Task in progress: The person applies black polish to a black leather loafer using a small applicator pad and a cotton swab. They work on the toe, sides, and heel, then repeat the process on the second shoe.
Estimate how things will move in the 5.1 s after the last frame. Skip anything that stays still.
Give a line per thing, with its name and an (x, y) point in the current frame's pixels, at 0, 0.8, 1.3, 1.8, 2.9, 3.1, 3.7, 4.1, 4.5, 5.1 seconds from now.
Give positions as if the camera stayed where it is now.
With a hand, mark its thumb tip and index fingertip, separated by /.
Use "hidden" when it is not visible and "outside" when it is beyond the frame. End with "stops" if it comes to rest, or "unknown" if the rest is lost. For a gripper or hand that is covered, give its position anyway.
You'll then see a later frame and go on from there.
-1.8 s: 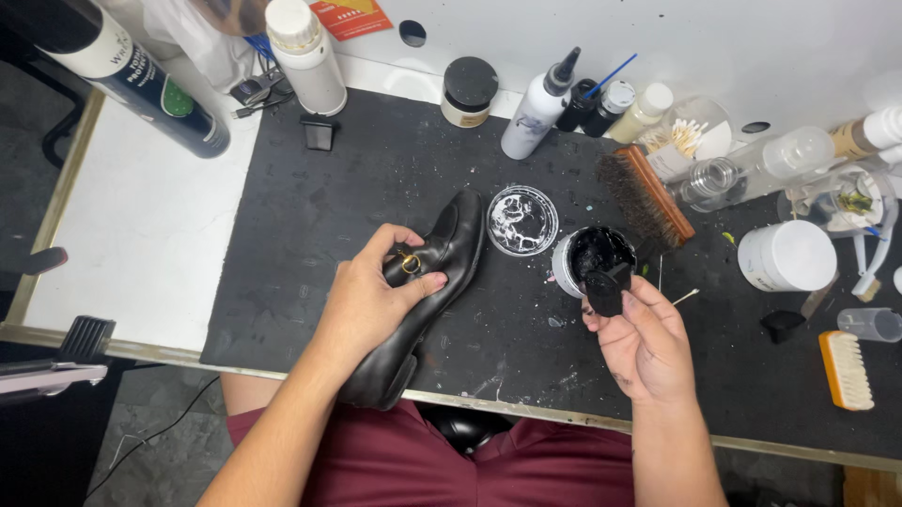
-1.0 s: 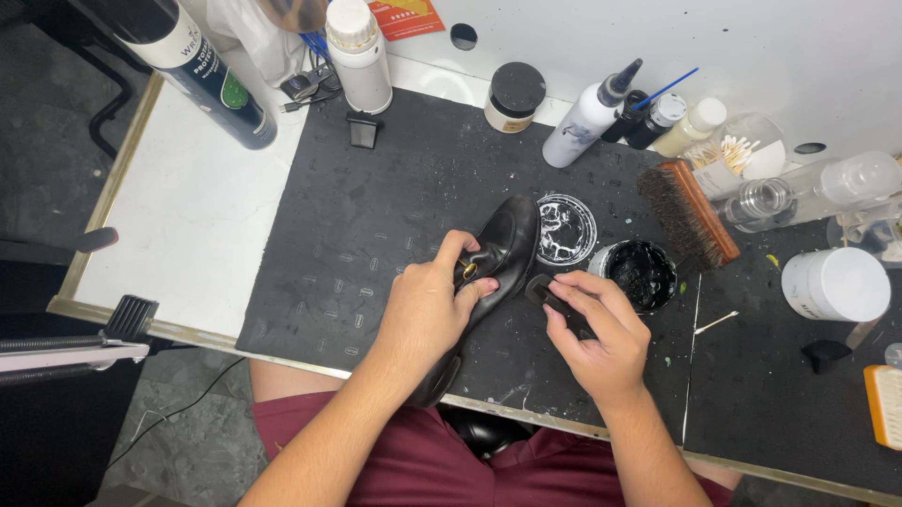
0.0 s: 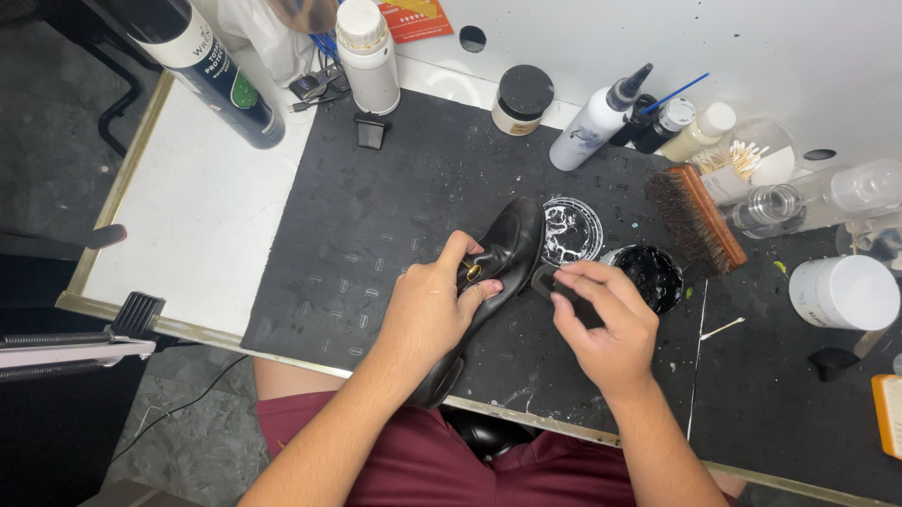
small black polish applicator pad: (557, 286) (560, 285) (531, 316) (546, 317) (530, 317) (523, 325) (519, 321) (515, 322) (509, 329) (505, 337)
left hand: (500, 285)/(473, 254) (498, 285)/(471, 254) (496, 283)/(469, 253) (490, 283)/(460, 247) (489, 302)/(476, 256) stops
right hand: (558, 296)/(565, 273) (561, 295)/(567, 273) (531, 324)/(534, 303) (544, 324)/(552, 304) (531, 328)/(535, 306) (524, 335)/(529, 315) (523, 333)/(528, 312) (518, 334)/(521, 314) (511, 338)/(515, 319) (505, 345)/(513, 327)

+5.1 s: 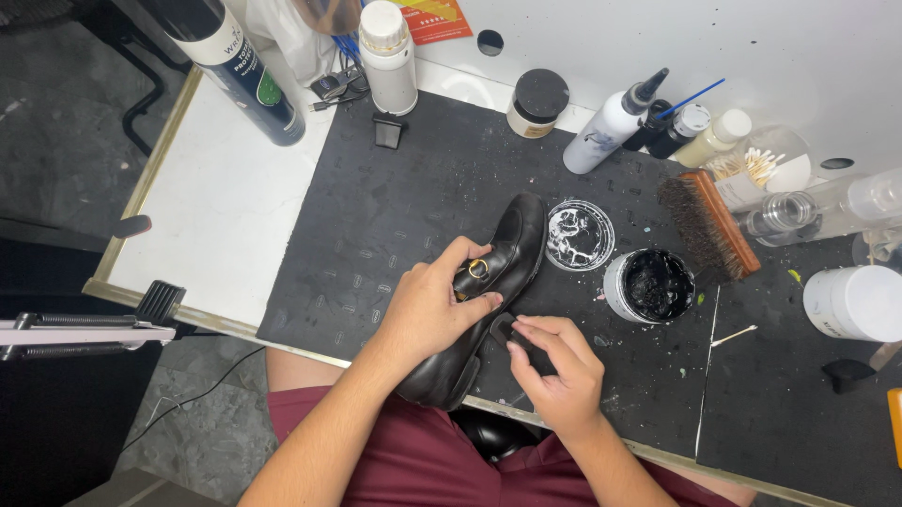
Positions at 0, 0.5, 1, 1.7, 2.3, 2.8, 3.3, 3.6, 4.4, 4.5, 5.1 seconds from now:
black leather loafer with gold buckle: (482, 297) (482, 297) (483, 298) (480, 297) (478, 297) (477, 297) (478, 256) (487, 262) (477, 245) stops
small black polish applicator pad: (516, 335) (517, 334) (512, 339) (498, 364) (481, 391) (491, 364) (655, 292) (655, 286) (541, 338) (528, 335) (501, 339)
left hand: (499, 300)/(484, 253) (499, 299)/(484, 252) (500, 300)/(485, 254) (501, 299)/(484, 250) (497, 299)/(481, 250) (496, 297)/(478, 248) (489, 260)/(462, 212) (518, 284)/(472, 207) (473, 300)/(460, 291) (475, 303)/(458, 291) (466, 299)/(460, 282)
right hand: (516, 343)/(523, 325) (517, 344)/(525, 326) (512, 349)/(517, 332) (499, 371)/(501, 352) (486, 398)/(484, 379) (495, 376)/(498, 355) (657, 304)/(665, 287) (654, 291)/(661, 276) (549, 347)/(548, 327) (531, 343)/(530, 323) (506, 345)/(503, 324)

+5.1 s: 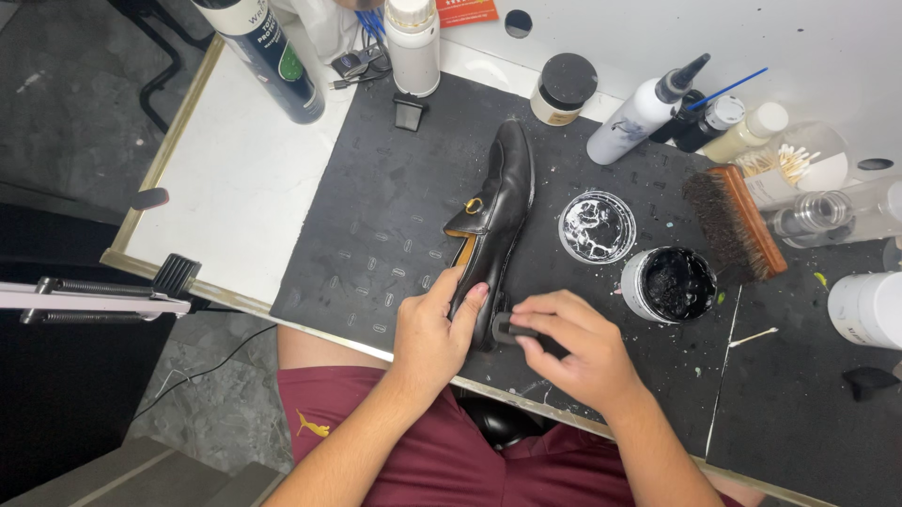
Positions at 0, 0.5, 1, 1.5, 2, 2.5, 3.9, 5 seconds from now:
black leather loafer with gold buckle: (490, 235) (483, 233) (491, 235) (491, 234) (489, 234) (488, 234) (488, 237) (473, 245)
small black polish applicator pad: (516, 330) (670, 284) (677, 286) (533, 306) (518, 300) (516, 302) (510, 336) (683, 292)
left hand: (482, 287)/(476, 270) (476, 287)/(468, 271) (481, 285)/(473, 269) (481, 283)/(474, 273) (481, 286)/(476, 270) (480, 285)/(475, 271) (479, 283)/(474, 273) (490, 298)/(471, 296)
right hand: (521, 336)/(519, 314) (666, 293)/(677, 275) (676, 296)/(683, 277) (537, 317)/(536, 294) (520, 310)/(520, 287) (519, 316)/(519, 296) (513, 347)/(514, 327) (683, 303)/(694, 290)

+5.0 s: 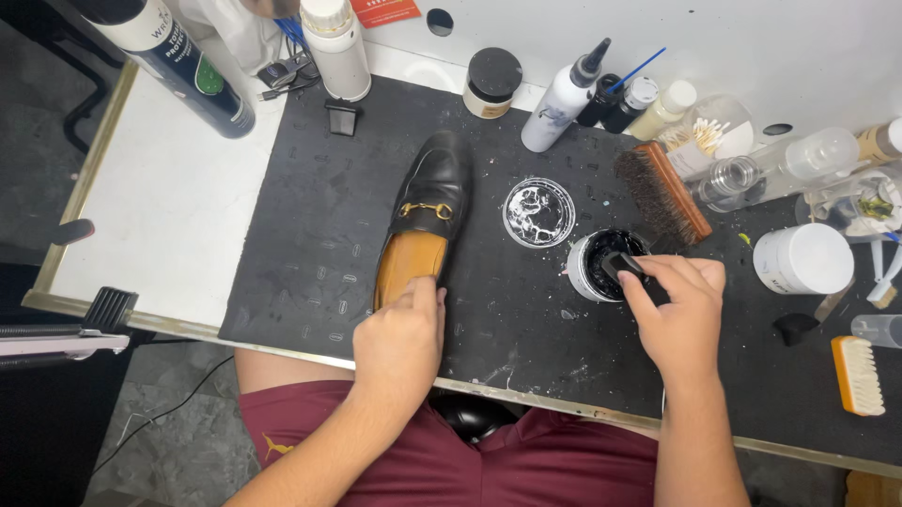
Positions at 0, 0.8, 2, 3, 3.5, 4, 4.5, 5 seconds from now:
black leather loafer with gold buckle: (421, 242) (409, 226) (409, 225) (409, 232) (412, 230) (401, 230) (403, 232) (407, 236)
small black polish applicator pad: (626, 268) (549, 293) (499, 284) (620, 272) (536, 289) (518, 280) (505, 296) (496, 309)
left hand: (444, 293)/(425, 293) (432, 248)/(381, 184) (451, 229)/(422, 179) (486, 329)/(494, 281) (499, 233)/(486, 187) (496, 225)/(468, 192) (500, 224)/(470, 196) (504, 219)/(474, 207)
right hand: (627, 277)/(635, 264) (556, 305)/(557, 281) (496, 297)/(500, 272) (615, 281)/(621, 265) (536, 302)/(542, 285) (514, 293)/(519, 273) (504, 304)/(515, 285) (496, 320)/(505, 302)

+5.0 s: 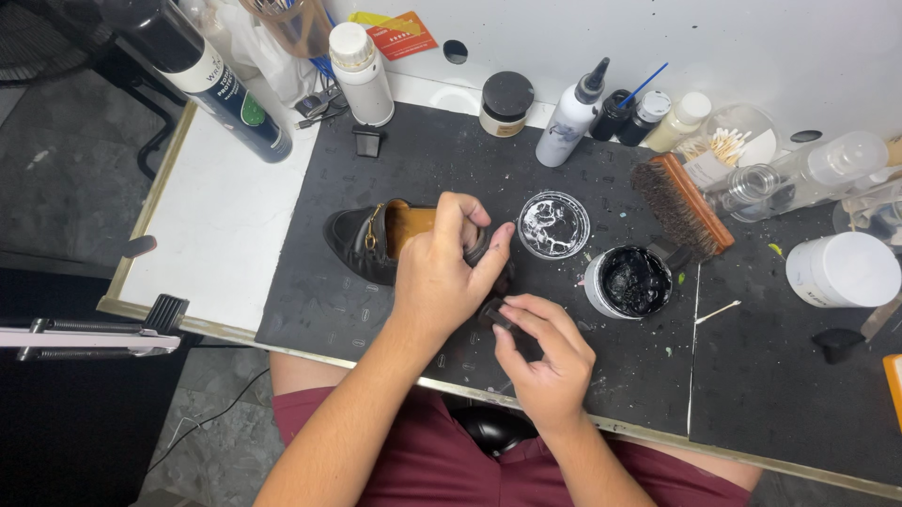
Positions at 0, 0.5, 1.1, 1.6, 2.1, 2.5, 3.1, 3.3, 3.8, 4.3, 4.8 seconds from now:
black leather loafer with gold buckle: (413, 248) (413, 269) (425, 274) (421, 286) (417, 288) (419, 289) (417, 291) (420, 292) (419, 294) (436, 280) (426, 296)
small black polish applicator pad: (502, 318) (643, 281) (592, 294) (554, 283) (525, 307) (501, 320) (504, 311) (504, 315) (489, 322) (514, 323) (492, 295)
left hand: (505, 231)/(475, 220) (535, 316)/(520, 277) (491, 273)/(463, 268) (486, 269)/(462, 271) (489, 267)/(462, 273) (488, 267)/(464, 270) (488, 264)/(463, 270) (488, 264)/(461, 272) (482, 266)/(470, 250) (479, 249)/(443, 267) (465, 238)/(455, 251)
right hand: (503, 329)/(510, 311) (640, 290)/(648, 273) (592, 306)/(596, 288) (550, 295)/(552, 277) (527, 318)/(535, 298) (511, 323)/(520, 305) (503, 322)/(513, 309) (502, 324)/(514, 309) (492, 328)/(503, 316) (511, 330)/(522, 314) (494, 306)/(503, 284)

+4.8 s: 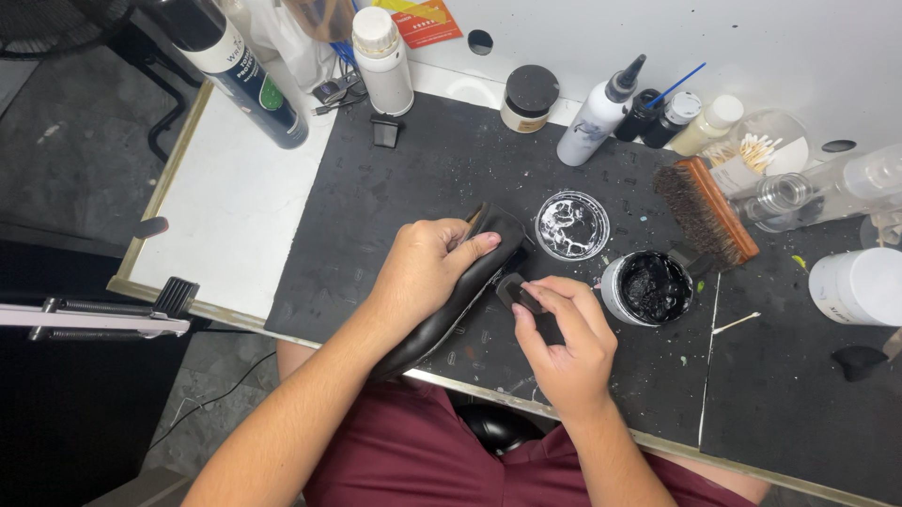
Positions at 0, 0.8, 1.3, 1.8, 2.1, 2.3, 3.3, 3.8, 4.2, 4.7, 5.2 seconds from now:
black leather loafer with gold buckle: (450, 293) (451, 294) (451, 294) (452, 290) (451, 290) (454, 292) (456, 303) (456, 305) (458, 307) (457, 295) (461, 272)
small black polish applicator pad: (519, 296) (471, 356) (495, 311) (421, 392) (507, 329) (513, 307) (546, 281) (527, 297) (553, 277) (486, 334) (429, 386)
left hand: (494, 236)/(481, 248) (497, 239)/(469, 257) (499, 235)/(479, 248) (493, 225)/(467, 249) (492, 225)/(479, 244) (495, 229)/(471, 262) (498, 244)/(483, 264) (503, 249)/(485, 263) (505, 252)/(474, 279) (498, 226)/(476, 256) (486, 197)/(459, 241)
right hand: (519, 307)/(531, 285) (475, 362)/(476, 342) (496, 320)/(505, 299) (426, 405)/(428, 382) (506, 342)/(513, 321) (515, 320)/(525, 298) (539, 295)/(551, 273) (534, 302)/(544, 282) (550, 288)/(560, 268) (489, 342)/(499, 324) (433, 395)/(435, 374)

